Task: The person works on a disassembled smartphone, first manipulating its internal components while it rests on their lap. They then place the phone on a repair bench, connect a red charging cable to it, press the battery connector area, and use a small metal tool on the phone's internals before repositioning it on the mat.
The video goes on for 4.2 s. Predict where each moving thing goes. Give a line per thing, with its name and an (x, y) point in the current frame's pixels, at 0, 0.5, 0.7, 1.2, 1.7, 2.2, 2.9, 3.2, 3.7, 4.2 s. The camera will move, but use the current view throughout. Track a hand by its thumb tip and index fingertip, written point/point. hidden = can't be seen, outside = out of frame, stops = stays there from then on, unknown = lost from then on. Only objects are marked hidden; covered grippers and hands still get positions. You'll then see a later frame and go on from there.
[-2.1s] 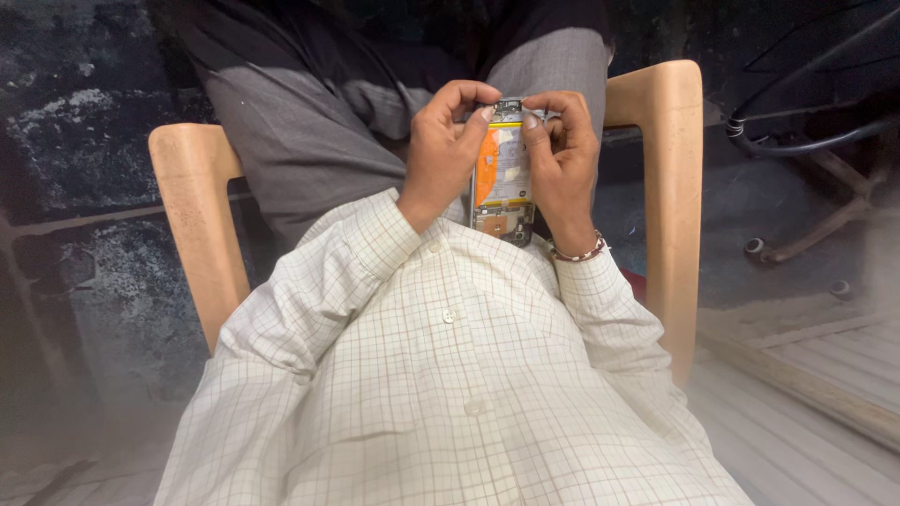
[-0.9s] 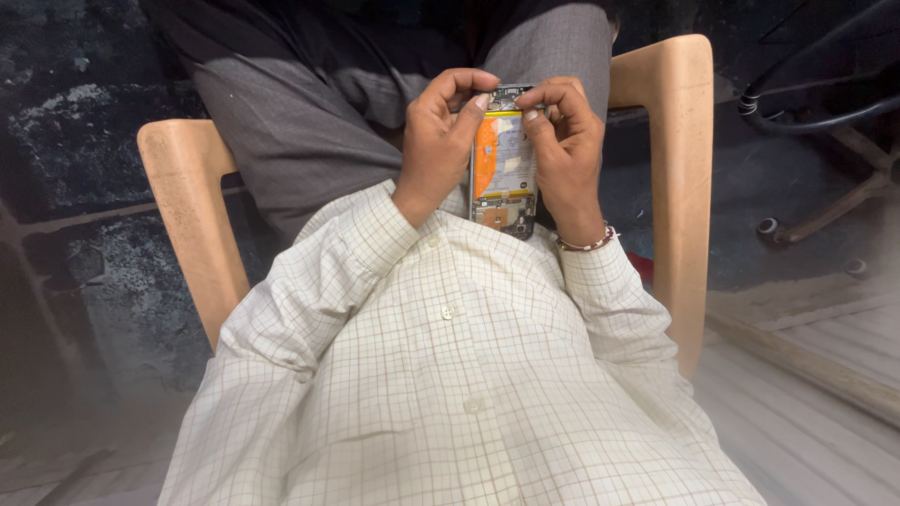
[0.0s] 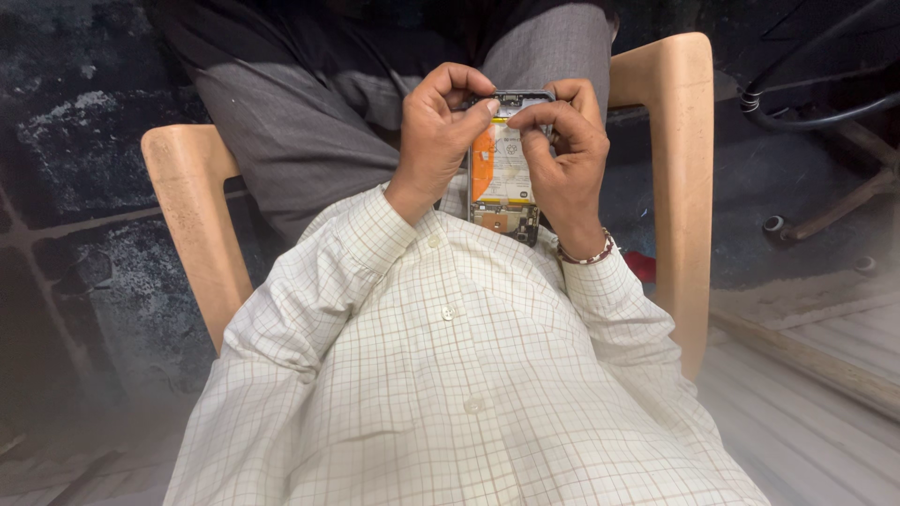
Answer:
left hand: (500, 95)/(495, 81) (497, 93)/(489, 81) (490, 87)/(491, 76) (482, 90)/(496, 70) (498, 99)/(491, 82) (494, 100)/(485, 85) (491, 96)/(485, 80) (485, 99)/(488, 82) (476, 105)/(494, 79) (479, 107)/(499, 81)
right hand: (528, 130)/(516, 126) (524, 125)/(513, 118) (526, 125)/(514, 116) (524, 118)/(513, 111) (527, 123)/(516, 117) (524, 129)/(513, 124) (524, 128)/(511, 120) (521, 118)/(524, 110) (517, 110)/(524, 105) (526, 103)/(553, 100)

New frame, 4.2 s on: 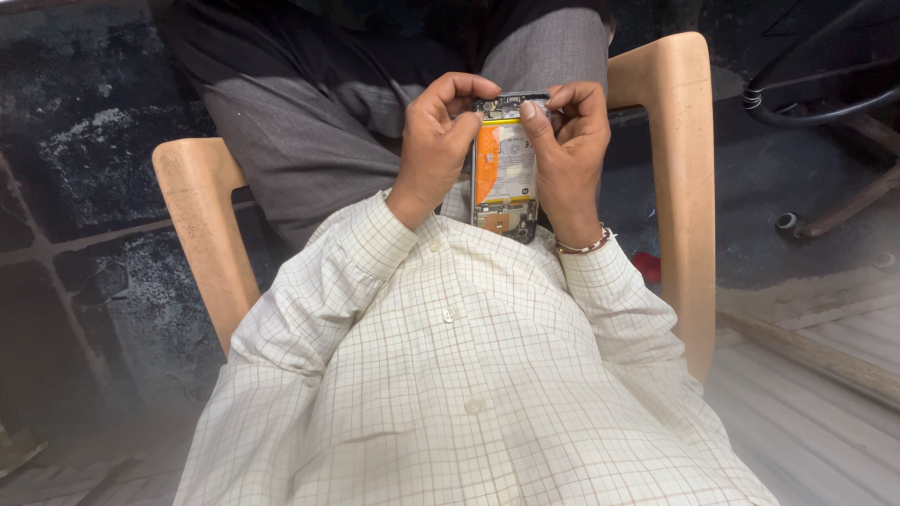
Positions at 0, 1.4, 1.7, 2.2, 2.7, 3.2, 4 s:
opened smartphone with exposed battery: (508, 166) (511, 168) (511, 172) (509, 172) (508, 173) (508, 150) (415, 160)
left hand: (479, 112)/(498, 86) (503, 103)/(506, 84) (502, 111)/(497, 94) (501, 113)/(493, 96) (499, 111)/(492, 98) (505, 136)/(504, 106) (417, 141)/(432, 115)
right hand: (526, 107)/(552, 103) (521, 109)/(550, 82) (523, 116)/(543, 94) (520, 116)/(539, 96) (517, 115)/(535, 97) (557, 95)/(575, 85) (495, 137)/(490, 107)

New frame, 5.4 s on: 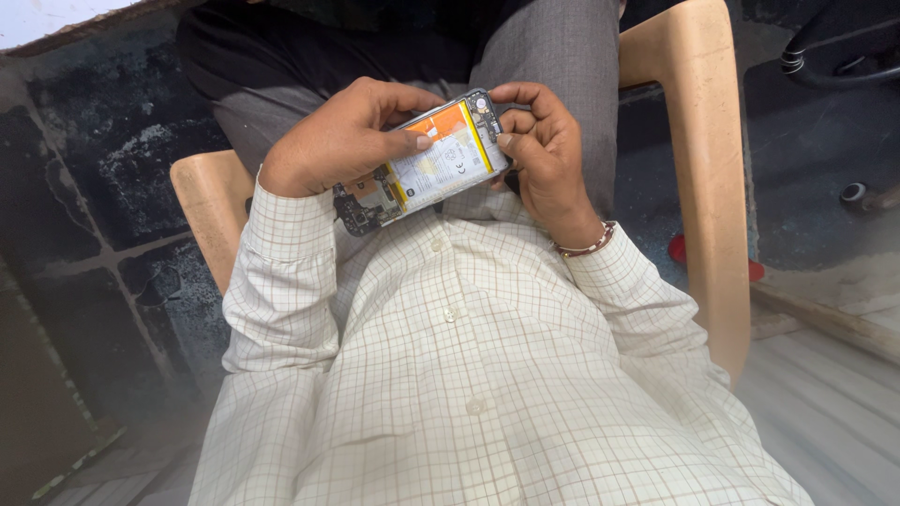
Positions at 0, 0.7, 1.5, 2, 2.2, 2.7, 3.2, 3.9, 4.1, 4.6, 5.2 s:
opened smartphone with exposed battery: (422, 160) (423, 160) (490, 144) (510, 152) (513, 152) (517, 155) (521, 156) (522, 157) (523, 157) stops
left hand: (431, 140)/(446, 106) (429, 142)/(444, 108) (484, 134)/(482, 106) (498, 145)/(490, 119) (503, 145)/(490, 118) (511, 151)/(497, 124) (516, 156)/(503, 125) (519, 157)/(506, 127) stops
right hand: (504, 135)/(495, 96) (505, 136)/(497, 95) (540, 83)/(537, 69) (542, 86)/(534, 70) (539, 89)/(532, 73) (537, 99)/(534, 83) (545, 101)/(540, 87) (551, 104)/(543, 92) (552, 102)/(543, 91) (550, 103)/(541, 91) (555, 99)/(549, 90)

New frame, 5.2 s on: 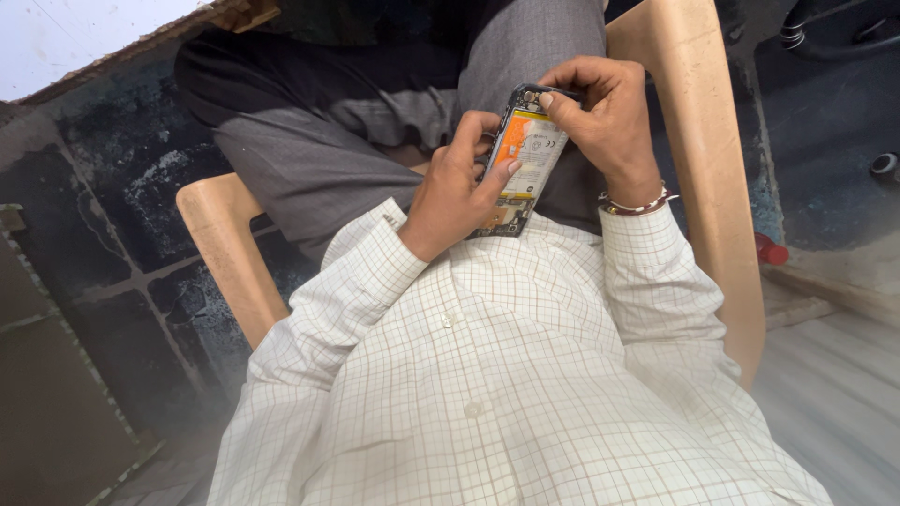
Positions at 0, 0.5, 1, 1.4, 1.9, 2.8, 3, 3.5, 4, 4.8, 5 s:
left hand: (515, 158)/(504, 130) (516, 158)/(505, 131) (515, 157)/(504, 131) (517, 155)/(505, 130) (516, 157)/(505, 130) (511, 154)/(501, 129) (513, 156)/(502, 129) (516, 156)/(505, 128) (512, 155)/(504, 128) (496, 129)/(501, 112) (497, 129)/(501, 115)
right hand: (546, 96)/(540, 88) (544, 98)/(545, 89) (542, 96)/(544, 86) (543, 96)/(545, 86) (545, 98)/(543, 89) (537, 100)/(533, 87) (540, 97)/(536, 90) (544, 98)/(540, 90) (544, 99)/(538, 85) (524, 99)/(525, 91) (523, 101)/(524, 93)

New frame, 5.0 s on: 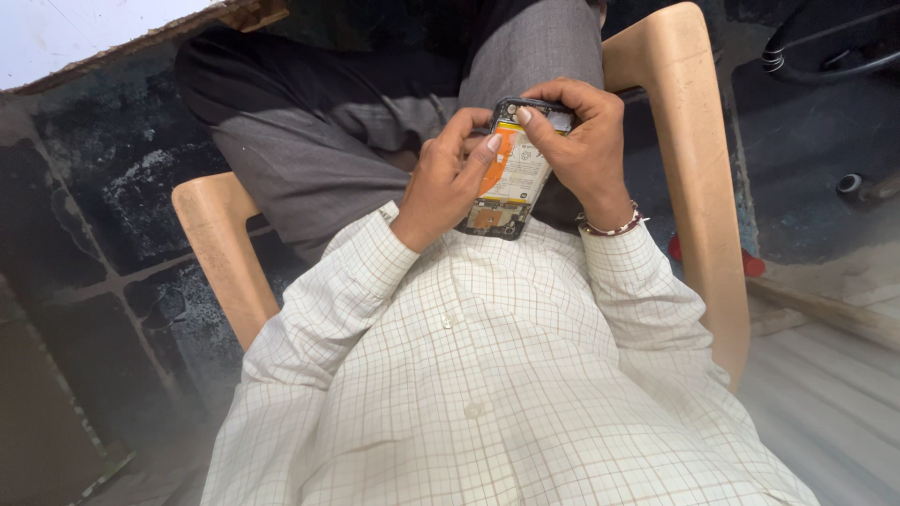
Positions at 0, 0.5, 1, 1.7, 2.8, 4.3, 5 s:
opened smartphone with exposed battery: (515, 166) (511, 168) (509, 172) (509, 171) (507, 173) outside outside
left hand: (497, 137)/(500, 124) (498, 122)/(493, 139) (497, 128)/(489, 142) (492, 129)/(486, 142) (486, 133)/(477, 144) (407, 64)/(429, 30) outside
right hand: (521, 111)/(522, 103) (521, 124)/(518, 106) (517, 130)/(514, 111) (511, 125)/(510, 110) (503, 122)/(509, 113) (596, 1)/outside outside

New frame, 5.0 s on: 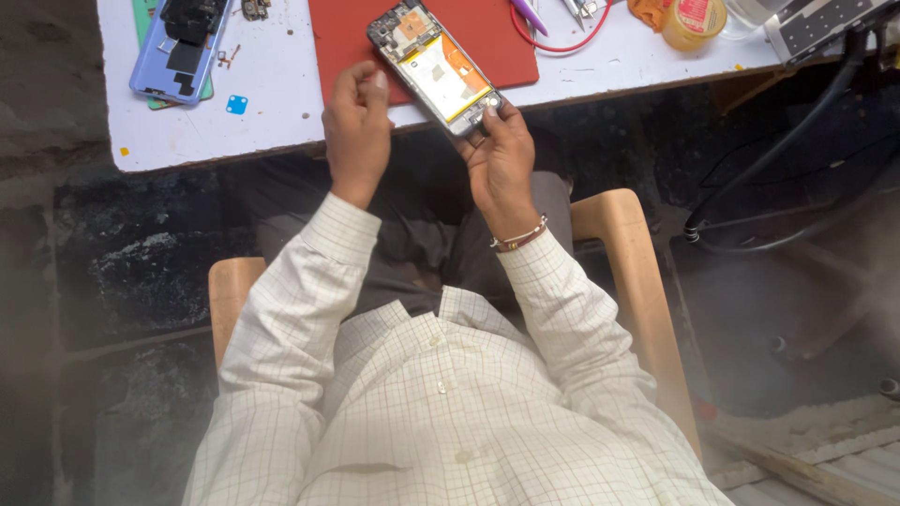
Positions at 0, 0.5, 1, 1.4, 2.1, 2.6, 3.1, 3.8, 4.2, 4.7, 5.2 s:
opened smartphone with exposed battery: (435, 67) (430, 67) (436, 112) (451, 150) (454, 163) (456, 167) (457, 172) (440, 124) (423, 59) (415, 27) (413, 29)
left hand: (383, 61)/(378, 52) outside (435, 97)/(420, 70) (456, 155)/(442, 130) (460, 165)/(450, 141) (461, 167)/(451, 140) (460, 170)/(449, 138) (418, 89)/(407, 60) (420, 126)/(418, 61) (432, 83)/(433, 46) (440, 91)/(437, 58)
right hand: (489, 88)/(485, 70) (486, 92)/(485, 72) (503, 132)/(510, 104) (490, 141)/(480, 132) (498, 145)/(488, 143) (484, 143)/(495, 126) (475, 145)/(484, 126) (476, 140)/(458, 129) (443, 44)/(423, 58) (523, 23)/(533, 15) (544, 16)/(546, 5)

